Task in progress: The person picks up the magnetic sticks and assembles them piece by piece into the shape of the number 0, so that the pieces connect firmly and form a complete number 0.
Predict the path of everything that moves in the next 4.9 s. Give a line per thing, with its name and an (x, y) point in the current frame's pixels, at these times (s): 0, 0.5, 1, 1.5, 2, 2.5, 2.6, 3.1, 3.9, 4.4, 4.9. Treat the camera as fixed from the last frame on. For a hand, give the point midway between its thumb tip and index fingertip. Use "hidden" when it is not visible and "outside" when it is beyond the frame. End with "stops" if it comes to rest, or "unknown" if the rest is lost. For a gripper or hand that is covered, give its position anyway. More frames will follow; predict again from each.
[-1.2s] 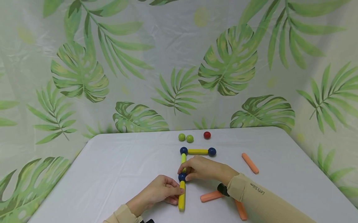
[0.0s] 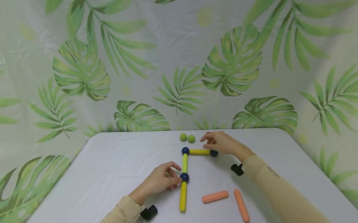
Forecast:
red magnetic ball: (209, 135) (209, 135) (208, 136) (212, 140) (207, 155) (202, 182) (201, 188) (193, 211) (188, 217) (185, 218) (183, 219)
right hand: (204, 144) (211, 134) (209, 137) (213, 140) (208, 155) (203, 182) (202, 188) (195, 213) (189, 218) (186, 218) (184, 219)

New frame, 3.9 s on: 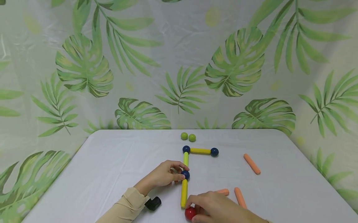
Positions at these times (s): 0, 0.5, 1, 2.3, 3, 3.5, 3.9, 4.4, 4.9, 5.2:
orange magnetic stick: (222, 193) (222, 193) (222, 193) (222, 193) (222, 193) (222, 193) (222, 193) (218, 194) (216, 196) (212, 200)
left hand: (189, 173) (189, 173) (189, 173) (189, 174) (190, 203) (190, 213) stops
right hand: (191, 214) (189, 215) (186, 216) (189, 212) (211, 192) (217, 191) (221, 193) (222, 194) (221, 196) (219, 202)

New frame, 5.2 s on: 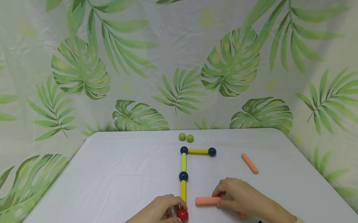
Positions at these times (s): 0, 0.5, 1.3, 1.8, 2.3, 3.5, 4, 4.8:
orange magnetic stick: (209, 201) (206, 216) (204, 220) (203, 218) stops
orange magnetic stick: (243, 216) (243, 216) (243, 216) (243, 216) (243, 216) (245, 200) (244, 194) (242, 192)
right hand: (217, 202) (215, 216) (212, 222) (212, 220) (213, 216) (235, 195) (231, 186) (202, 141)

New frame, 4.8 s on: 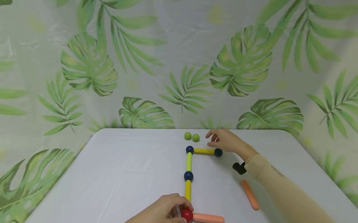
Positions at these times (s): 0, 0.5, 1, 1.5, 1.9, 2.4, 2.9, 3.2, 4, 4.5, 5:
green magnetic ball: (196, 138) (196, 138) (195, 138) (199, 137) (205, 137) (217, 146) (225, 161) (229, 174) (236, 206) (237, 218) (236, 222)
right hand: (209, 142) (199, 135) (197, 137) (199, 137) (206, 137) (216, 146) (225, 161) (229, 175) (237, 205) (238, 217) (237, 220)

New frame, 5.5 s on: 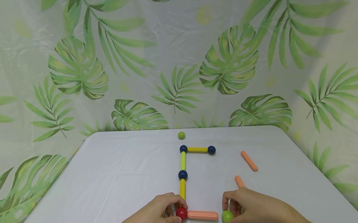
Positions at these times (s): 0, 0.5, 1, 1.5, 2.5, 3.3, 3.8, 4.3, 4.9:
orange magnetic stick: (203, 215) (203, 215) (203, 215) (203, 215) (203, 215) (203, 215) (203, 215) (209, 210) (208, 210)
left hand: (187, 212) (187, 212) (187, 212) (188, 211) (190, 210) (204, 200) (211, 204) stops
right hand: (230, 217) (230, 216) (226, 213) (225, 212) (229, 206) (247, 187) (244, 184) (241, 185) (239, 183)

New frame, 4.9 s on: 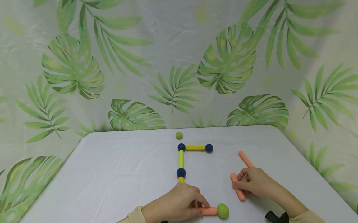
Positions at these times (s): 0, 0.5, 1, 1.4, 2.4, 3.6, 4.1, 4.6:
orange magnetic stick: (238, 186) (232, 186) (226, 188) (223, 189) (219, 189) stops
right hand: (237, 183) (232, 181) (227, 183) (224, 185) (220, 186) (220, 167) (204, 142) (186, 134)

